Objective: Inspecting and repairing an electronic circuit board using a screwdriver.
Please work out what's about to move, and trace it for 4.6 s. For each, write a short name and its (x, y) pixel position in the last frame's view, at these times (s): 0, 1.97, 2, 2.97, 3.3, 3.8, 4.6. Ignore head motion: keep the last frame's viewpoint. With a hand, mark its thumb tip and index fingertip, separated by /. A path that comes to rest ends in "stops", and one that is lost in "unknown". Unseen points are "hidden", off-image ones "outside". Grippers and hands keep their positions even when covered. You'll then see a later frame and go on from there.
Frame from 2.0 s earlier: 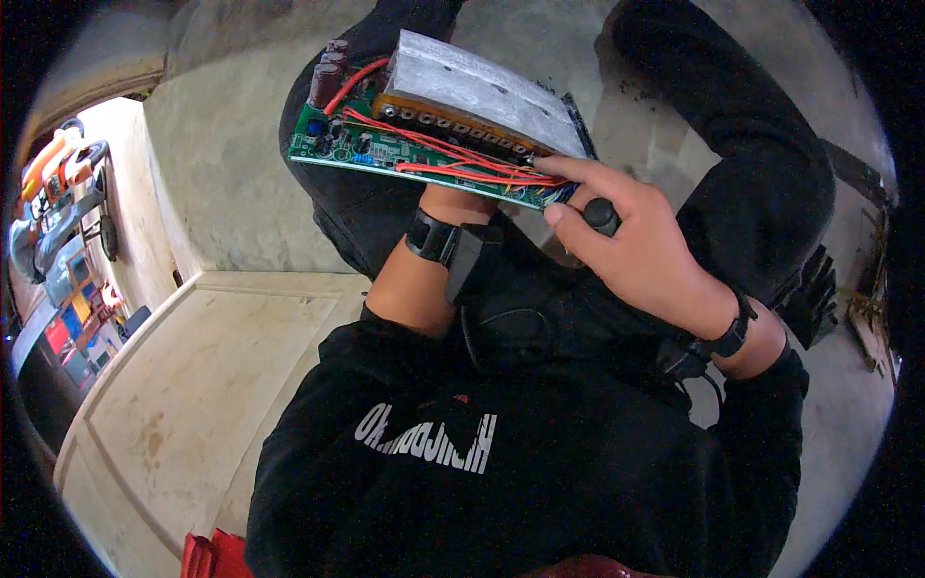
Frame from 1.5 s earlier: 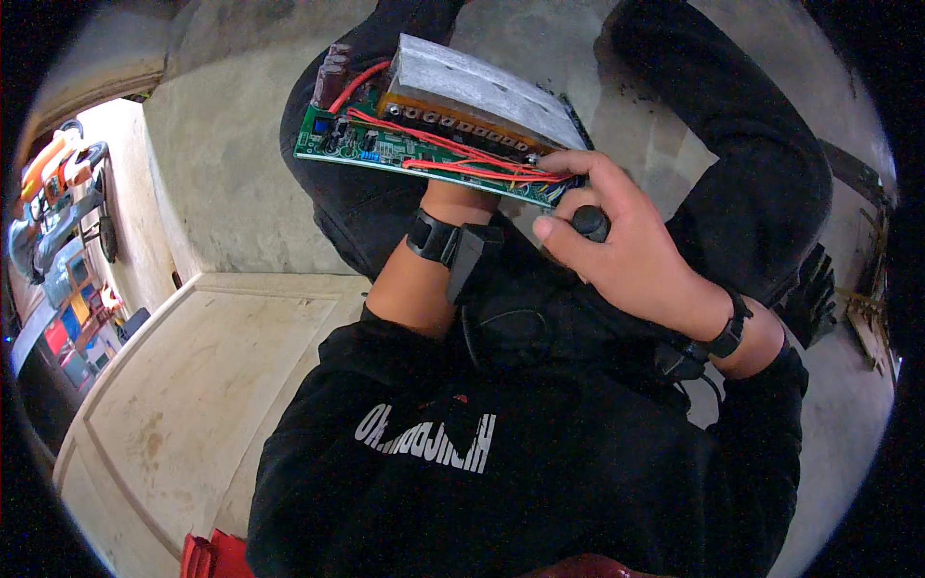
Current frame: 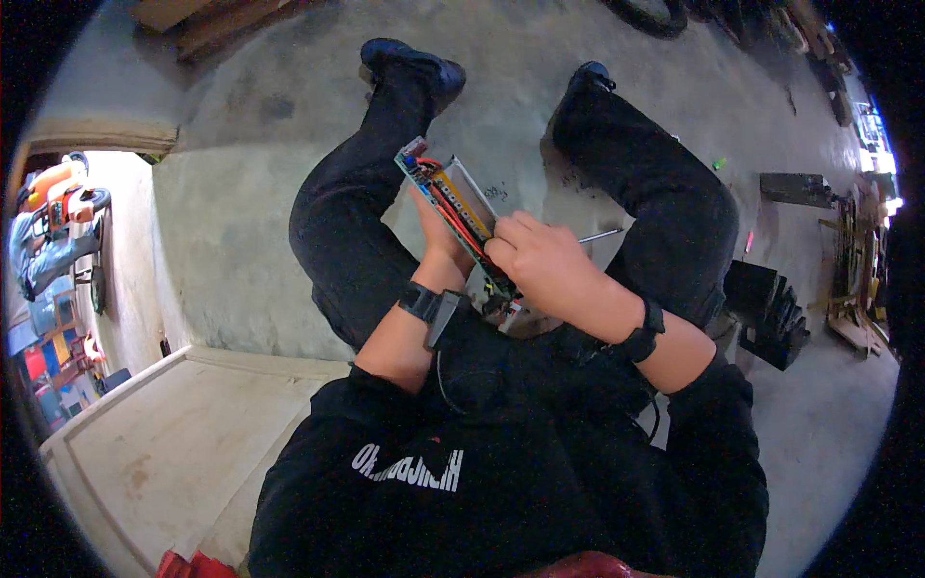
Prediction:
green circuit board with silver heatsink and red wires: (460, 217) (482, 214) stops
left hand: (409, 179)/(457, 174) (440, 167)/(491, 173) stops

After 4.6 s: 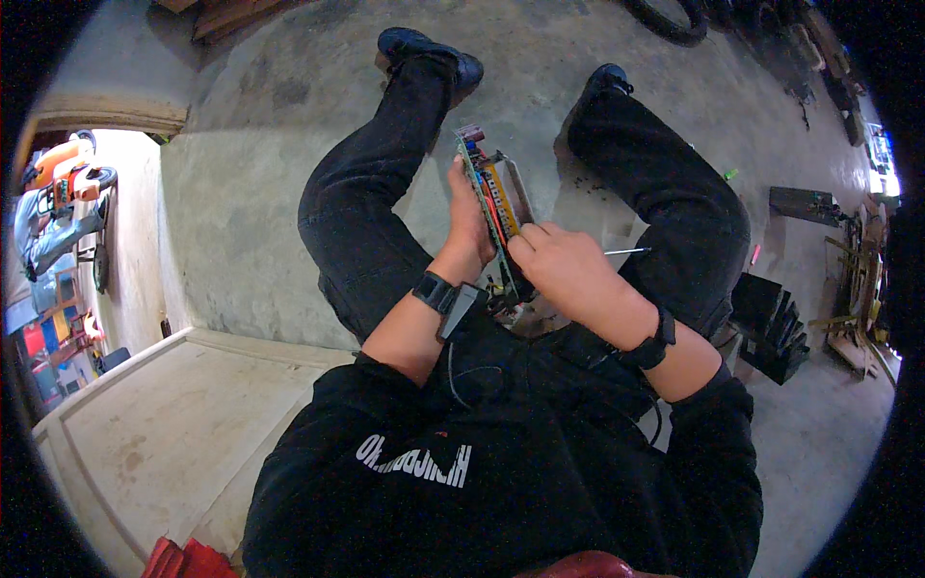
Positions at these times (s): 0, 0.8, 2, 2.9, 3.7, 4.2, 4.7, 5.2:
green circuit board with silver heatsink and red wires: (494, 208) (495, 209) (490, 209) (488, 208) (488, 205) (471, 204) (457, 204) (458, 206)
black-handled screwdriver: (604, 253) (605, 260) (597, 258) (599, 261) (601, 254) (546, 267) (535, 290) (621, 292)
left hand: (452, 158)/(498, 168) (453, 160)/(505, 171) (447, 157)/(490, 162) (441, 158)/(492, 166) (444, 156)/(496, 164) (425, 162)/(476, 157) (435, 169)/(472, 163) (444, 173)/(479, 168)
right hand: (532, 265)/(526, 253) (532, 263)/(530, 254) (528, 266)/(522, 257) (525, 265)/(520, 252) (531, 260)/(528, 252) (526, 260)/(528, 244) (522, 290)/(528, 276) (519, 297)/(525, 271)

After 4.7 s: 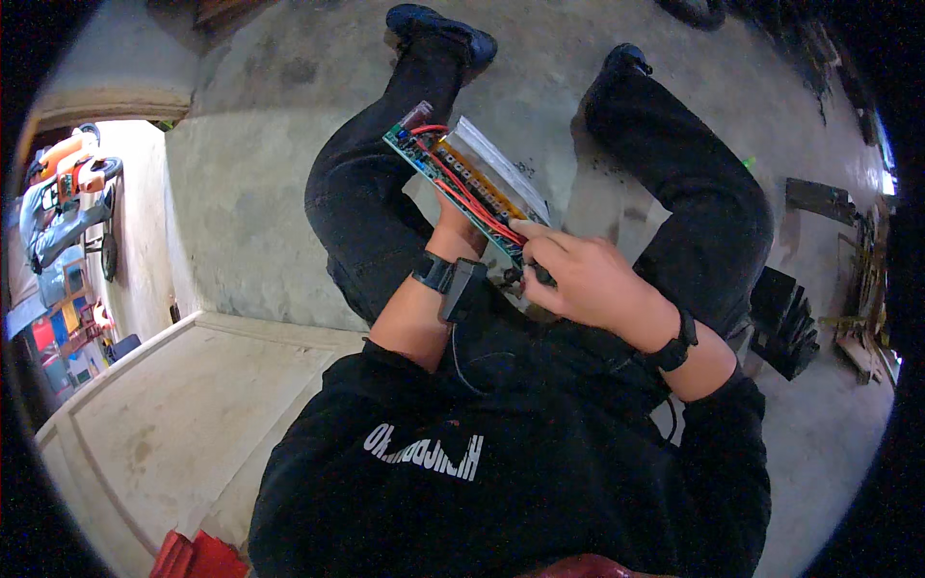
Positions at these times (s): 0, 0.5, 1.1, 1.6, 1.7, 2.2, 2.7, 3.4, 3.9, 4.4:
black-handled screwdriver: (546, 276) (634, 281) (560, 277) (597, 261) (591, 267) (586, 265) (584, 265) (591, 247) (591, 247) (664, 269)
right hand: (534, 275)/(540, 261) (530, 282)/(537, 255) (545, 275)/(546, 253) (570, 260)/(576, 246) (564, 266)/(570, 251) (557, 267)/(564, 250) (556, 267)/(566, 255) (563, 252)/(569, 244) (561, 249)/(570, 241) (546, 273)/(556, 263)

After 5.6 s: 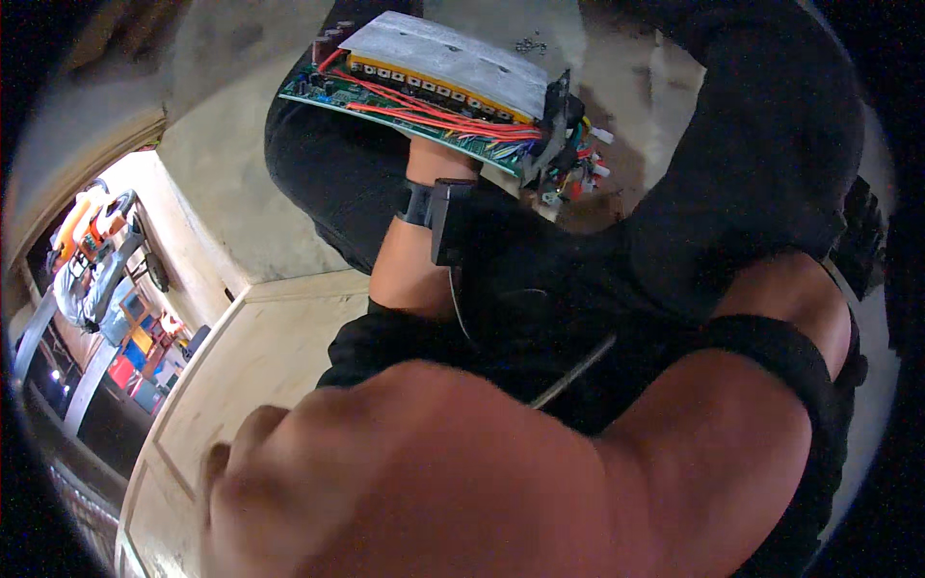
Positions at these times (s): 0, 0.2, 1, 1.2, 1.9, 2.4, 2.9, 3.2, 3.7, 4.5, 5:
green circuit board with silver heatsink and red wires: (434, 95) (442, 90) (477, 67) (479, 68) (470, 70) (447, 81) (432, 83) (432, 84) (427, 92) (421, 96) (430, 90)
black-handled screwdriver: (541, 402) (233, 207) (566, 57) (507, 1) (513, 11) (587, 91) (575, 109) (572, 141) (604, 70) (551, 79) hidden
left hand: (416, 70)/(458, 60) (416, 63)/(460, 52) (399, 46)/(463, 26) (390, 43)/(458, 19) (415, 36)/(452, 22) (442, 50)/(475, 40) (424, 55)/(463, 42) (407, 56)/(450, 33) (432, 58)/(465, 42) (428, 64)/(475, 47) (436, 59)/(483, 42)
right hand: (394, 359)/(362, 315) (387, 238)/(362, 192) (456, 24)/(457, 18) (448, 36)/(453, 21) (458, 42)/(455, 17) (535, 99)/(531, 78) (537, 120)/(536, 97) (537, 144)/(521, 118) (547, 75)/(541, 56) (510, 132)/(486, 6) (514, 138)/(499, 12)

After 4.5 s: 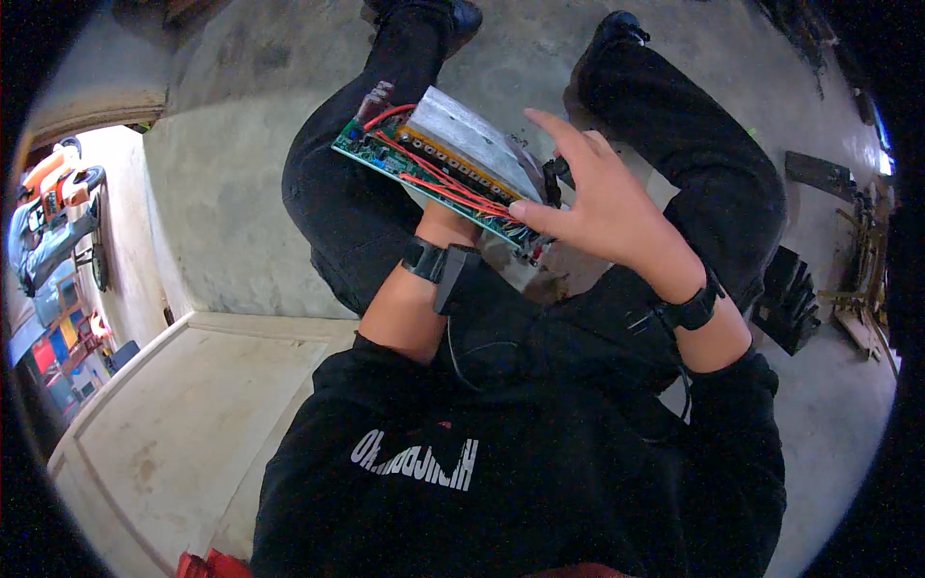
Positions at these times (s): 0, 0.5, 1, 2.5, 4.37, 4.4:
green circuit board with silver heatsink and red wires: (448, 165) (453, 162) (457, 164) (458, 165) (446, 184) (447, 183)
left hand: (460, 140)/(501, 136) (467, 138)/(503, 133) (469, 137)/(504, 132) (483, 142)/(515, 137) (462, 179)/(479, 167) (463, 179)/(481, 167)
right hand: (527, 205)/(535, 110) (525, 211)/(535, 115) (527, 209)/(534, 115) (521, 204)/(544, 121) (574, 155)/(580, 152) (576, 155)/(581, 153)

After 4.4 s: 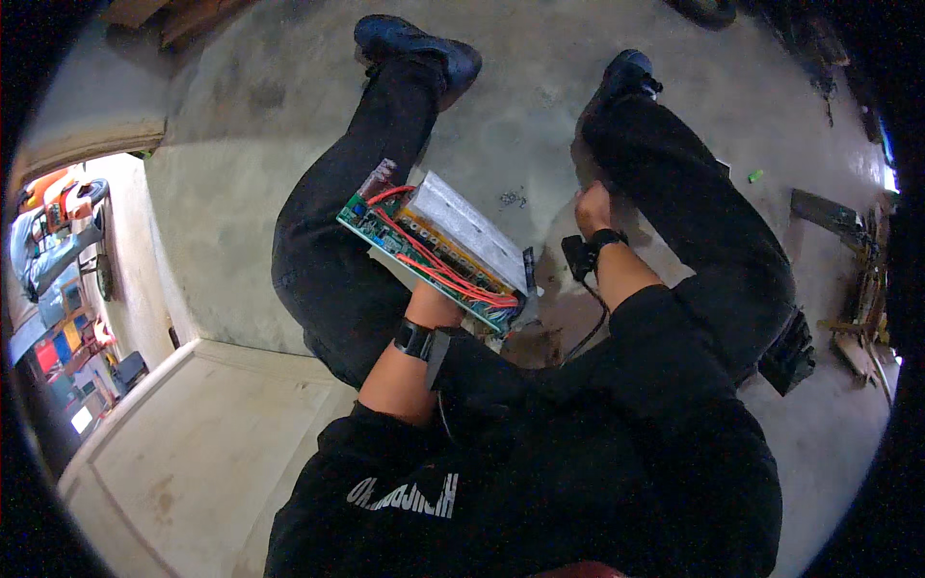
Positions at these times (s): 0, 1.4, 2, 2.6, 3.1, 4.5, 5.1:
green circuit board with silver heatsink and red wires: (439, 249) (444, 217) (441, 227) stops
black-handled screwdriver: hidden (571, 291) (550, 280) hidden hidden (605, 312) (601, 318)
left hand: (455, 248)/(474, 230) (433, 193)/(464, 183) (427, 204)/(461, 192) (411, 205)/(458, 195) (409, 199)/(454, 194) (398, 203)/(450, 196) (379, 211)/(447, 185)
right hand: (574, 196)/(580, 193) (534, 297)/(536, 282) (535, 298)/(520, 284) (530, 286)/(509, 277) (526, 283)/(505, 276) (524, 287)/(507, 276) (519, 294)/(506, 272)

